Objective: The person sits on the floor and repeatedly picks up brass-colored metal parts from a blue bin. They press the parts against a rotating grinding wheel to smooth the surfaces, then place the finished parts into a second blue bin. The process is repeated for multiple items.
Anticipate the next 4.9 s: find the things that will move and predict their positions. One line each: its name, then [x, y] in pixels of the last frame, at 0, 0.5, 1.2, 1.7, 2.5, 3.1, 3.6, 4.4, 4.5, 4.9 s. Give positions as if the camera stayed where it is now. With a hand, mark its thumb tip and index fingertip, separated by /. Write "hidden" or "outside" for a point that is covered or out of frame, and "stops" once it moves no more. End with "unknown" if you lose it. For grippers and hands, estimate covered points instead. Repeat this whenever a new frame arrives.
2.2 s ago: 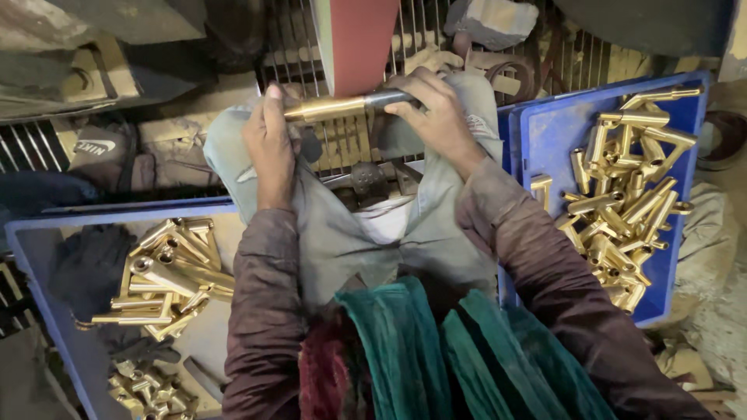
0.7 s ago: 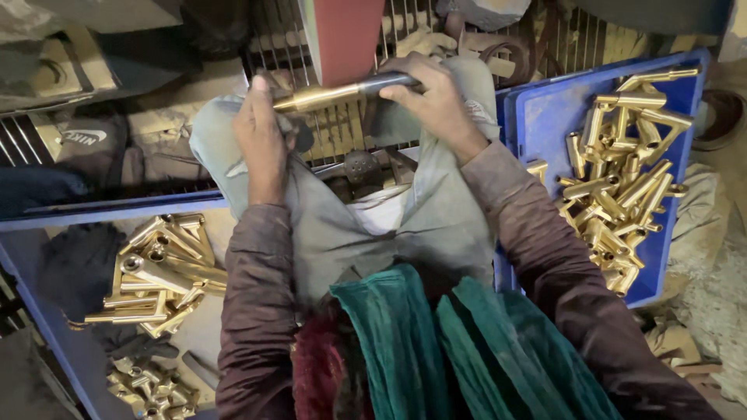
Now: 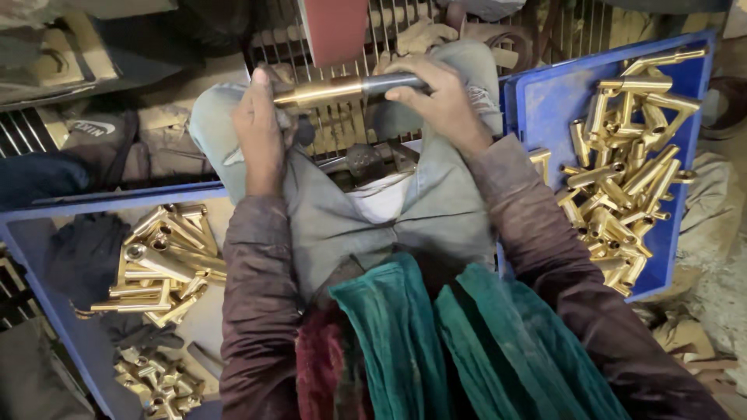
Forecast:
brass faucet body with spout: [327, 92] [320, 93] [328, 94] [328, 82] [339, 88] [361, 103] [348, 81] [351, 80] [351, 77] [361, 91]
dark metal holding rod: [391, 83] [382, 73] [394, 85] [392, 71] [405, 79] [396, 87] [410, 73] [416, 79] [415, 72] [402, 80]
left hand: [255, 72]/[287, 91] [250, 77]/[282, 92] [257, 79]/[291, 89] [264, 65]/[292, 76] [269, 66]/[300, 78] [282, 80]/[307, 103] [280, 59]/[302, 91] [279, 58]/[311, 86] [281, 57]/[313, 85] [284, 66]/[310, 94]
right hand: [386, 93]/[387, 69] [380, 71]/[380, 71] [391, 100]/[392, 76] [387, 82]/[391, 59] [402, 86]/[404, 66] [401, 72]/[400, 87] [405, 85]/[411, 64] [410, 89]/[415, 68] [409, 86]/[416, 64] [412, 71]/[411, 78]

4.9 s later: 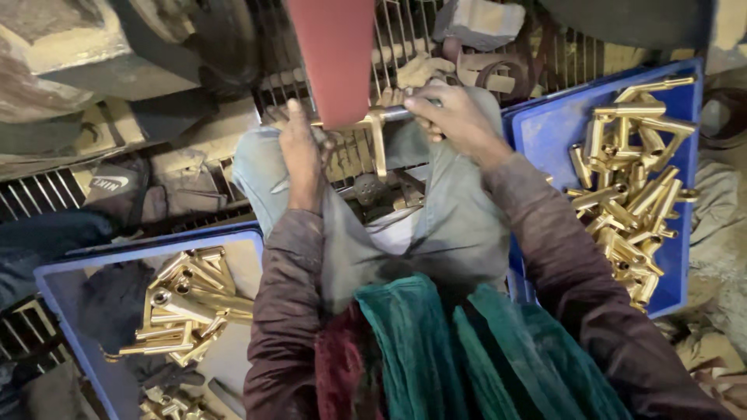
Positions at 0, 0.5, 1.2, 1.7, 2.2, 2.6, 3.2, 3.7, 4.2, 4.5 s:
brass faucet body with spout: [364, 124] [348, 119] [356, 119] [346, 121] [341, 120] [348, 127] [332, 126] [331, 118] [346, 126] [341, 122]
left hand: [291, 104]/[316, 128] [275, 104]/[310, 111] [286, 102]/[320, 120] [286, 104]/[310, 125] [273, 110]/[303, 114] [279, 110]/[306, 119] [273, 112]/[302, 120] [263, 106]/[298, 114] [279, 110]/[308, 120] [277, 110]/[304, 119]
right hand: [412, 104]/[411, 110] [409, 130]/[413, 105] [412, 98]/[414, 115] [401, 115]/[400, 98] [395, 119]/[399, 101] [393, 102]/[395, 111] [385, 119]/[383, 103] [388, 111]/[388, 96] [394, 96]/[397, 107] [399, 118]/[399, 102]

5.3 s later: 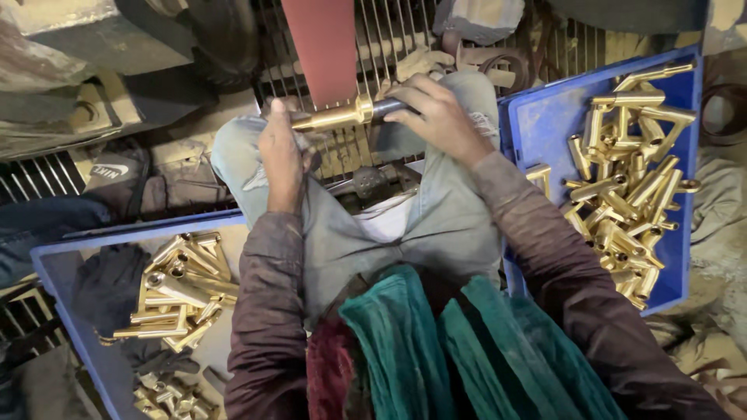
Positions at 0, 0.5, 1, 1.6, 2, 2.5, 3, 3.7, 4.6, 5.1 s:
brass faucet body with spout: [338, 117] [344, 121] [337, 122] [323, 117] [347, 145] [345, 133] [334, 117] [343, 139] [346, 111] [342, 107]
dark metal holding rod: [390, 106] [397, 108] [389, 105] [392, 102] [406, 140] [407, 120] [392, 101] [399, 137] [397, 100] [394, 99]
left hand: [274, 102]/[302, 113] [278, 114]/[307, 126] [275, 108]/[304, 116] [282, 97]/[308, 112] [274, 129]/[313, 142] [277, 132]/[306, 135] [274, 107]/[303, 121] [281, 129]/[304, 138] [282, 94]/[302, 119] [274, 83]/[302, 109]
right hand: [388, 119]/[390, 95] [391, 117]/[390, 95] [386, 114]/[388, 96] [391, 98]/[394, 105] [403, 153]/[404, 130] [397, 133]/[403, 104] [383, 115]/[388, 98] [400, 152]/[404, 125] [392, 112]/[396, 88] [398, 94]/[405, 110]

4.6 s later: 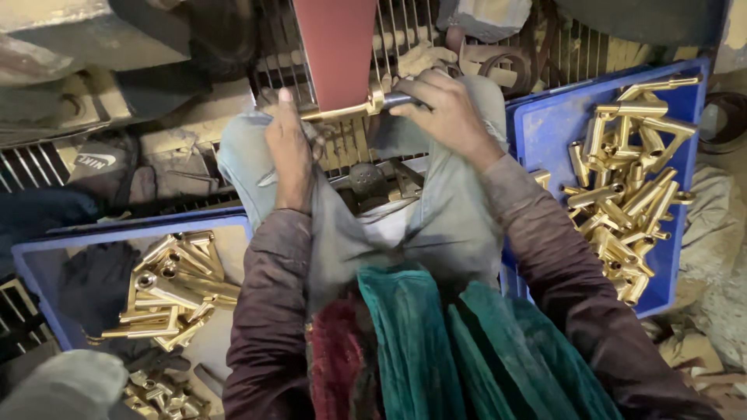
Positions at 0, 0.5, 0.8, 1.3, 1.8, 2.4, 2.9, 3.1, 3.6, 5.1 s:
brass faucet body with spout: [347, 110] [344, 108] [351, 121] [344, 119] [351, 119] [338, 116] [347, 187] [355, 203] [233, 196] [218, 352]
dark metal holding rod: [400, 99] [396, 98] [406, 113] [412, 105] [407, 111] [396, 102] [409, 190] [408, 198] [447, 172] [403, 178]
left hand: [280, 91]/[300, 117] [272, 79]/[300, 106] [280, 100]/[314, 120] [295, 95]/[325, 123] [282, 98]/[316, 118] [274, 93]/[312, 116] [304, 126]/[298, 157] [322, 147]/[314, 164] [156, 192]/[182, 197] [358, 225]/[358, 179]
right hand: [395, 112]/[399, 87] [401, 93]/[407, 109] [411, 126]/[414, 99] [408, 115]/[405, 98] [409, 126]/[406, 95] [391, 88]/[400, 103] [388, 202]/[396, 176] [386, 206]/[391, 188] [439, 180]/[443, 176] [397, 197]/[400, 157]

